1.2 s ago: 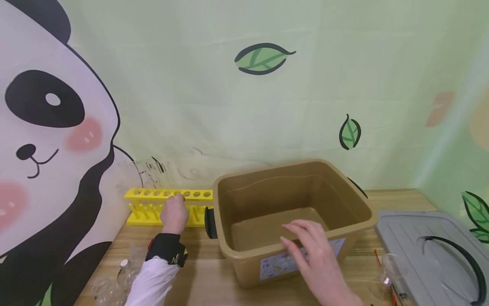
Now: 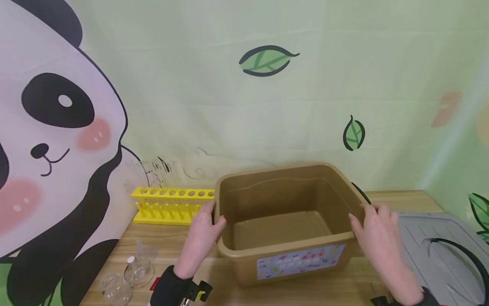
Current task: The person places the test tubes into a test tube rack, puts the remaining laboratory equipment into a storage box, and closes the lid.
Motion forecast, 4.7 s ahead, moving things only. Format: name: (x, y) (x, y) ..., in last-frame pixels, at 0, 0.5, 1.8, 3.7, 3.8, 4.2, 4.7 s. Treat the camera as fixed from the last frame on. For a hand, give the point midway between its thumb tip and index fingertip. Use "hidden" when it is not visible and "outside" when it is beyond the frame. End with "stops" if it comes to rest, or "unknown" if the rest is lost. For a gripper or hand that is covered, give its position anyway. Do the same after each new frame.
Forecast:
clear conical measuring cylinder: (387, 275) (387, 275) (387, 275) hidden (392, 260) (397, 245) (411, 216)
left hand: (221, 202) (213, 203) (209, 205) stops
right hand: (344, 206) (353, 214) (363, 220) unknown

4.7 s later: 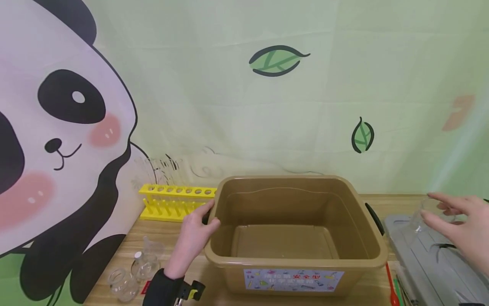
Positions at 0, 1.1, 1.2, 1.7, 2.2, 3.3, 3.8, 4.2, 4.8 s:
clear conical measuring cylinder: (423, 219) (308, 179) (297, 178) (263, 193) (247, 201) (240, 217) (241, 219) stops
right hand: (411, 199) (302, 163) (292, 164) (257, 179) (243, 188) (235, 206) stops

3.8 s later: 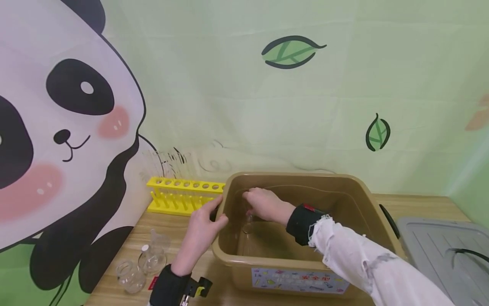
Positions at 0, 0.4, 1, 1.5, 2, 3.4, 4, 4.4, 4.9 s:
right hand: (244, 203) (245, 203) (246, 201) (250, 202) (257, 202) (247, 205) (244, 200) (248, 192) (277, 176)

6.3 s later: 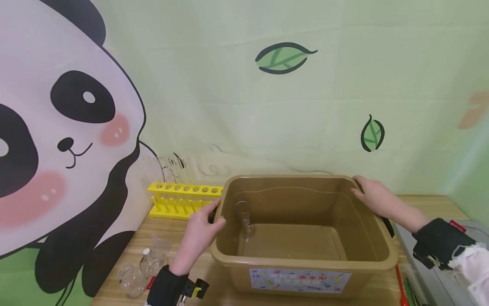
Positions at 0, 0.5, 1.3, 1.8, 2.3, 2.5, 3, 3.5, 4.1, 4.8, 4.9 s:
translucent plastic funnel: (160, 244) (160, 244) (160, 244) (160, 244) (160, 244) (160, 244) (158, 242) (165, 235) (175, 209) (222, 186) (230, 187)
left hand: (221, 203) (219, 202) (172, 214) (164, 223) (160, 226) (159, 226) (159, 229) (164, 219) (174, 196) (216, 172) (225, 172)

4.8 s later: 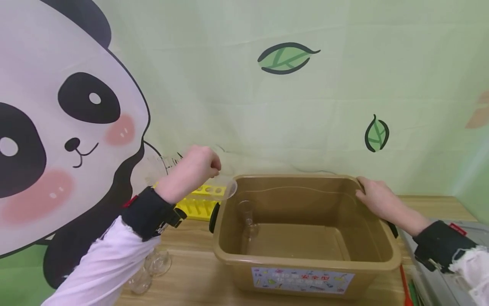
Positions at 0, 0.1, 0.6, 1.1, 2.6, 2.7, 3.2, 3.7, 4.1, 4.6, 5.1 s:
translucent plastic funnel: (224, 186) (232, 186) (260, 196) (268, 206) (268, 223) (268, 224) (269, 227) (268, 229) stops
left hand: (219, 172) (227, 172) (249, 175) (265, 185) (268, 197) (268, 197) (269, 202) (269, 203) (270, 205) stops

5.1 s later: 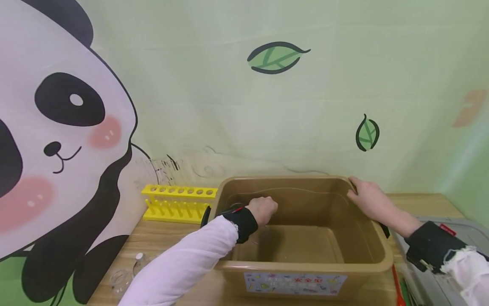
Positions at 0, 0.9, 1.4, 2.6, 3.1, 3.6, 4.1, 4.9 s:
left hand: (264, 209) (267, 202) (268, 195) (247, 188) (225, 185) (197, 186) (179, 198) (164, 223)

